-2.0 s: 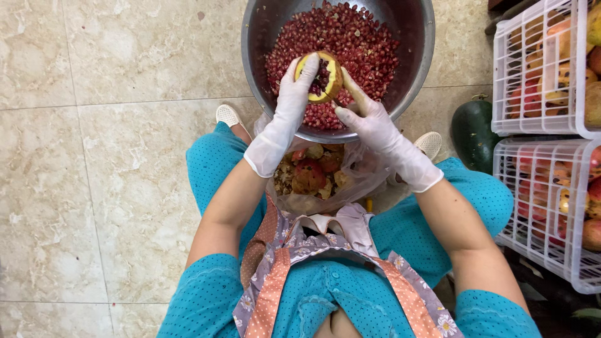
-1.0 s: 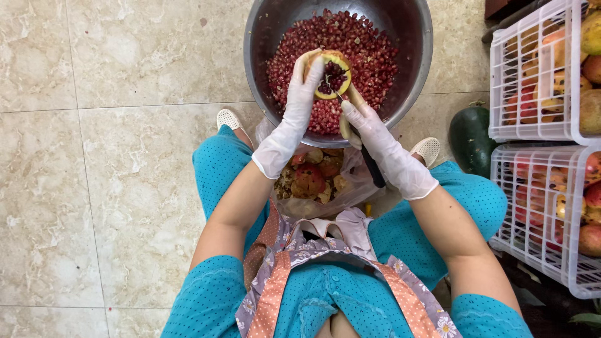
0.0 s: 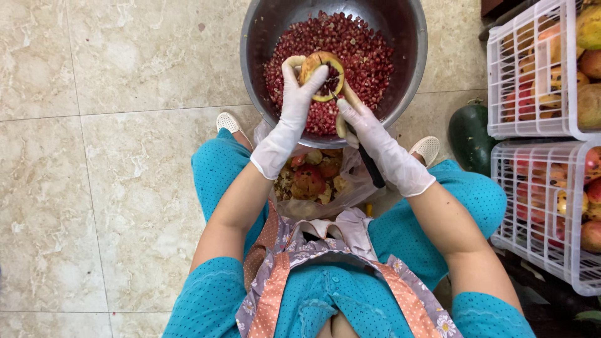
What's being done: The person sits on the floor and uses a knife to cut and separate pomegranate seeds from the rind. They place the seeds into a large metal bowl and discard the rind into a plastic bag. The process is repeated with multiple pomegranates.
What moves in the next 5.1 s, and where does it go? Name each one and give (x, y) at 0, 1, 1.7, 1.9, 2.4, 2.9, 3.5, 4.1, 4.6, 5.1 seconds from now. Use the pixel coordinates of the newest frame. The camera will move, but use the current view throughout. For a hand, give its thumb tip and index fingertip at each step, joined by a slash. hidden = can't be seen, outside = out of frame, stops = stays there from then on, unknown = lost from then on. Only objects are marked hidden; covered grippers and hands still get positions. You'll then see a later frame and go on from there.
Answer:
pomegranate: (322, 75) (331, 72) (324, 84) (320, 83) (331, 71) (328, 78) (341, 92) (345, 83) (354, 79) (365, 70)
black-handled knife: (361, 146) (363, 147) (363, 145) (363, 145) (364, 144) (365, 146) (366, 147) (354, 133) (357, 134) (365, 126)
left hand: (323, 71)/(306, 58) (321, 67)/(314, 61) (307, 62)/(324, 71) (304, 61)/(328, 77) (315, 65)/(315, 62) (325, 70)/(322, 61) (342, 85)/(330, 76) (335, 93)/(333, 72) (334, 97)/(336, 75) (334, 109)/(337, 74)
right hand: (341, 102)/(340, 79) (344, 105)/(341, 83) (343, 114)/(345, 79) (344, 109)/(353, 71) (347, 103)/(338, 82) (336, 107)/(342, 78) (348, 81)/(354, 68) (361, 60)/(346, 76) (376, 58)/(354, 72) (391, 54)/(362, 67)

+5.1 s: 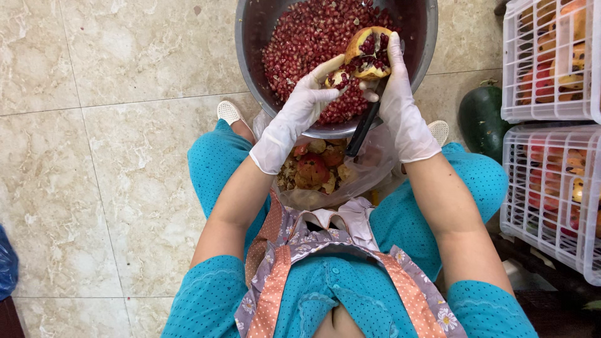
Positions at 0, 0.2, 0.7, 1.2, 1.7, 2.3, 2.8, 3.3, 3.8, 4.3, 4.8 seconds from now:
pomegranate: (370, 53) (379, 51) (380, 51) (391, 53) (355, 71) (340, 67) (325, 61) (327, 63) (331, 65) (334, 64) (343, 60)
black-handled knife: (370, 113) (374, 112) (374, 112) (385, 114) (370, 123) (381, 129) (406, 64) (352, 82) (360, 70) (355, 76) (366, 73)
small pomegranate segment with seeds: (337, 80) (338, 74) (338, 72) (314, 124) hidden hidden hidden hidden hidden hidden hidden
left hand: (337, 95)/(341, 57) (338, 85)/(340, 63) (336, 83)/(335, 71) (317, 136)/(320, 128) (332, 91)/(318, 65) (314, 41)/(328, 68) (324, 52)/(315, 47) (326, 52)/(320, 51) (304, 49)/(331, 45) (319, 55)/(335, 44) (326, 57)/(342, 49)
right hand: (399, 35)/(367, 49) (409, 34)/(374, 49) (411, 34)/(376, 47) (421, 40)/(388, 47) (377, 56)/(354, 66) (343, 80)/(348, 44) (444, 28)/(403, 25) (346, 108)/(351, 73) (348, 105)/(347, 93) (348, 112)/(348, 99) (360, 110)/(358, 99)

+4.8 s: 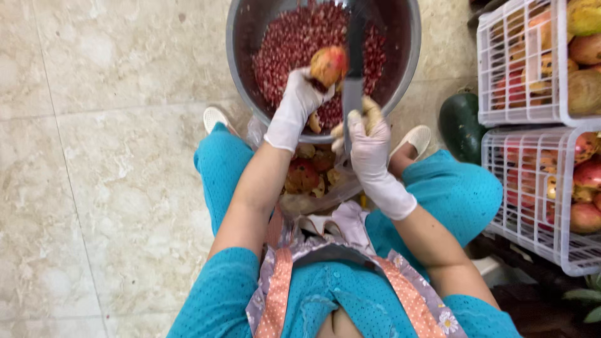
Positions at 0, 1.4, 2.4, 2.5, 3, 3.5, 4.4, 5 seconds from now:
pomegranate: (329, 67) (320, 53) (317, 63) (319, 62) (318, 62) (313, 63) (321, 56) (320, 63)
black-handled knife: (353, 79) (408, 81) (342, 76) (360, 82) (357, 75) (337, 75) (341, 72) (359, 69)
left hand: (313, 64)/(328, 57) (297, 51)/(317, 47) (300, 48)/(317, 50) (301, 49)/(316, 50) (301, 49)/(316, 48) (289, 50)/(313, 54) (305, 47)/(323, 62) (312, 57)/(316, 53)
right hand: (348, 115)/(345, 105) (357, 111)/(350, 104) (344, 114)/(337, 116) (339, 117)/(334, 118) (339, 113)/(335, 111) (337, 112)/(332, 110) (344, 107)/(338, 108) (356, 102)/(344, 103)

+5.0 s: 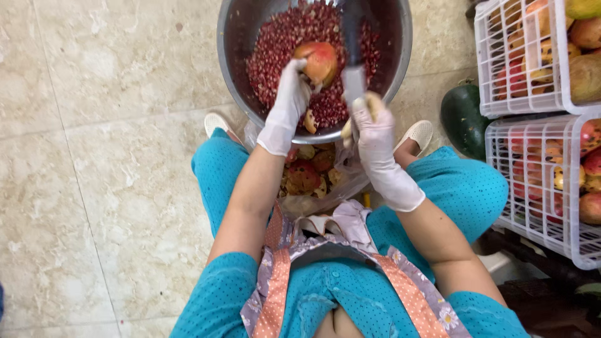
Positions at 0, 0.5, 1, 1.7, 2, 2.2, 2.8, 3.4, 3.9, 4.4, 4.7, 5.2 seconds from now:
pomegranate: (316, 64) (311, 70) (305, 77) (314, 79) (312, 67) (315, 67) (310, 66) (310, 67) (314, 70) (313, 74) (303, 77) (307, 74)
black-handled knife: (353, 68) (328, 92) (335, 93) (352, 89) (381, 86) (354, 77) (345, 79) (326, 87) (352, 78) (370, 78) (329, 96) (390, 70)
right hand: (352, 101)/(341, 103) (347, 112)/(340, 114) (345, 116)/(342, 120) (349, 112)/(340, 117) (363, 107)/(349, 110) (362, 110)/(349, 115) (347, 113)/(339, 114) (339, 118)/(333, 124) (341, 117)/(334, 116) (350, 117)/(340, 118) (335, 125)/(329, 128) (364, 113)/(354, 116)

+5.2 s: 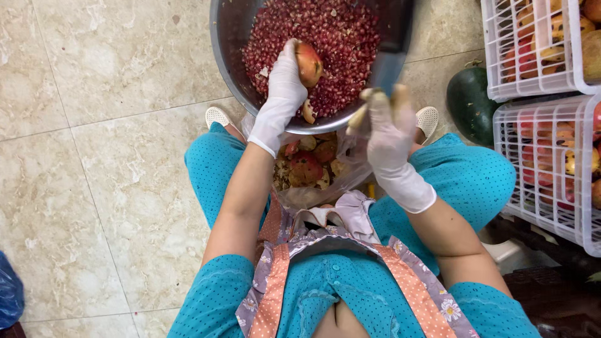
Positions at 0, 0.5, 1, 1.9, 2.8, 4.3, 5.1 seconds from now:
pomegranate: (307, 63) (303, 52) (304, 40) (298, 45) (308, 62) (323, 61) (316, 56)
black-handled knife: (391, 54) (334, 84) (375, 48) (326, 82) (366, 76) (421, 97) (417, 83)
left hand: (303, 84)/(297, 35) (300, 69)/(282, 18) (297, 54)/(306, 37) (299, 63)/(298, 37) (294, 81)/(298, 40) (297, 52)/(332, 61) (303, 53)/(321, 52)
right hand: (365, 100)/(354, 104) (346, 106)/(333, 114) (367, 86)/(356, 88) (332, 118)/(329, 122) (348, 111)/(340, 117) (370, 75)/(375, 73) (372, 67)/(376, 66)

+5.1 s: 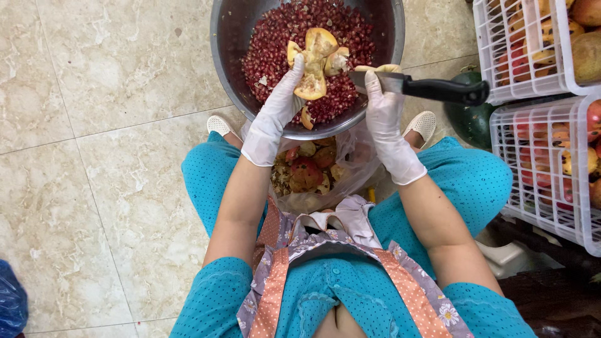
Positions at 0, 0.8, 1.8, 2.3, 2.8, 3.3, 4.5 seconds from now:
pomegranate: (314, 64) (314, 82) (326, 78) (328, 75) (314, 69) (302, 75) hidden
black-handled knife: (413, 87) (410, 135) (380, 99) (381, 98) (381, 92) (370, 97) (443, 96)
pale chunk of pomegranate rind: (337, 61) (351, 77) stops
left hand: (302, 61)/(319, 60) (290, 65)/(326, 64) (299, 63)/(327, 43) (309, 69)/(318, 35) (290, 62)/(303, 34) (276, 67)/(293, 44) (350, 91)/(341, 71)
right hand: (369, 73)/(373, 72) (356, 101)/(364, 97) (334, 87)/(342, 84) (337, 82)/(344, 81) (338, 78)/(342, 77) (328, 89)/(332, 86) (402, 74)/(401, 72)

